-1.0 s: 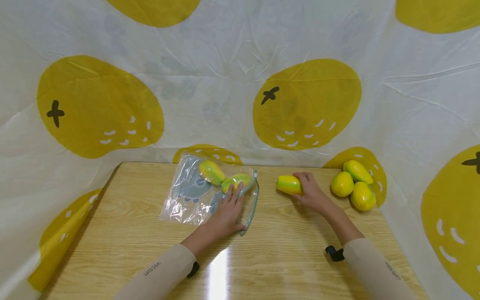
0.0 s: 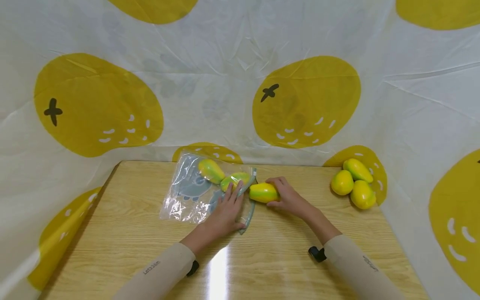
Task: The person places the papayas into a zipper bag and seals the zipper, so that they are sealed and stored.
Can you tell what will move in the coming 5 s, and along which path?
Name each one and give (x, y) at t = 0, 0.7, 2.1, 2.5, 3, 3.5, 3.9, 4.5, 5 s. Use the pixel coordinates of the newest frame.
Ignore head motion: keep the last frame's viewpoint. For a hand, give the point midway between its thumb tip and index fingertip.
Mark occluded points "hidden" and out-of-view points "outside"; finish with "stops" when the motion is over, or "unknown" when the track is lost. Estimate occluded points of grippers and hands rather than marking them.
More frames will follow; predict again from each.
yellow-green papaya: (263, 193) (256, 193) (244, 184) stops
yellow-green papaya: (342, 182) (342, 182) (342, 182) (342, 182) (342, 182) (342, 182) (339, 179) (326, 181) (321, 184)
right hand: (271, 193) (260, 193) (259, 178) (263, 180) (288, 182) (336, 175) (342, 177) (334, 181) (327, 185)

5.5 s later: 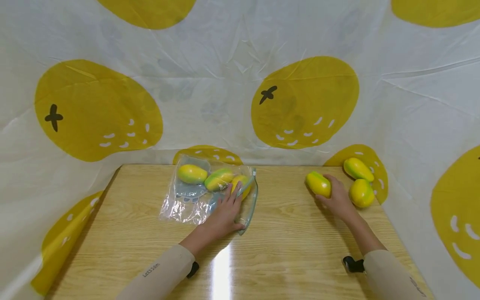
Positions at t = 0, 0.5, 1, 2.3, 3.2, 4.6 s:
yellow-green papaya: (318, 184) (297, 187) (276, 195) (251, 201) (244, 202) (243, 202)
right hand: (327, 185) (307, 188) (285, 196) (260, 201) (257, 197) (292, 193)

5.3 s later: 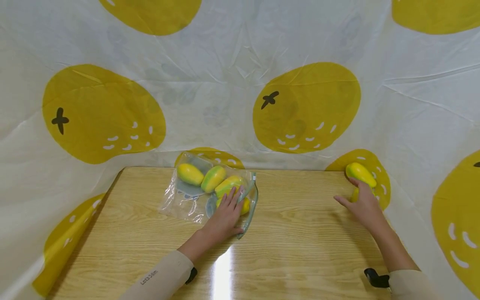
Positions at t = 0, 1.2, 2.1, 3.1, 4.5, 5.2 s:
yellow-green papaya: (359, 196) (360, 194) (355, 189) (297, 186) (263, 201) (257, 203)
right hand: (349, 187) (366, 193) (362, 189) (305, 189) (274, 201) (263, 203)

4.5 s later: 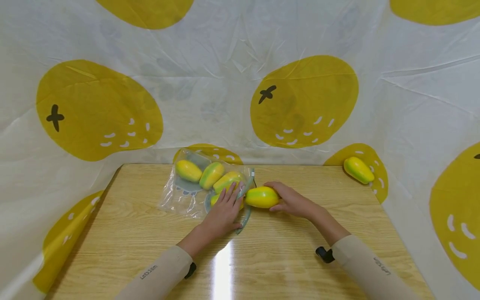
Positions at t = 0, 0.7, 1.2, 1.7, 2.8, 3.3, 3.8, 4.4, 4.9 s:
yellow-green papaya: (262, 197) (255, 199) (250, 202) (240, 203) (232, 203) (224, 194) stops
right hand: (272, 198) (262, 200) (262, 201) (256, 206) (255, 201) (260, 200) (296, 188) (348, 169) (361, 167)

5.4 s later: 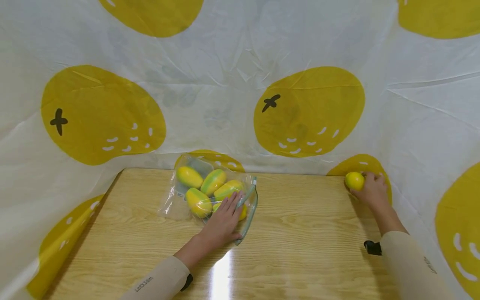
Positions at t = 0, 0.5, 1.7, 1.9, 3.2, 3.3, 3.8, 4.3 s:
yellow-green papaya: (355, 181) (352, 188) (305, 200) (293, 202) (261, 210) (259, 210) (254, 211) (252, 212)
right hand: (366, 182) (361, 186) (311, 200) (300, 202) (267, 207) (265, 206) (260, 209) (261, 208)

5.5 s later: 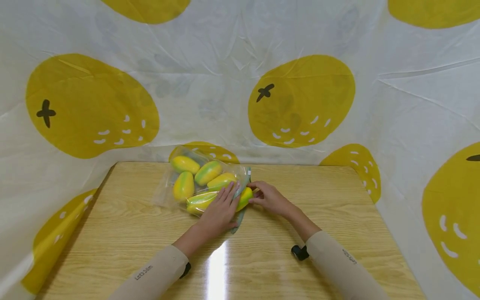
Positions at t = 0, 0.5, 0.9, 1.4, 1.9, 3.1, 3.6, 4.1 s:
left hand: (244, 209) (244, 209) (245, 210) (245, 210) (246, 210) (237, 187) (236, 160) (243, 158)
right hand: (252, 194) (254, 189) (255, 187) (253, 187) (256, 175) (251, 169) (247, 167) (244, 165)

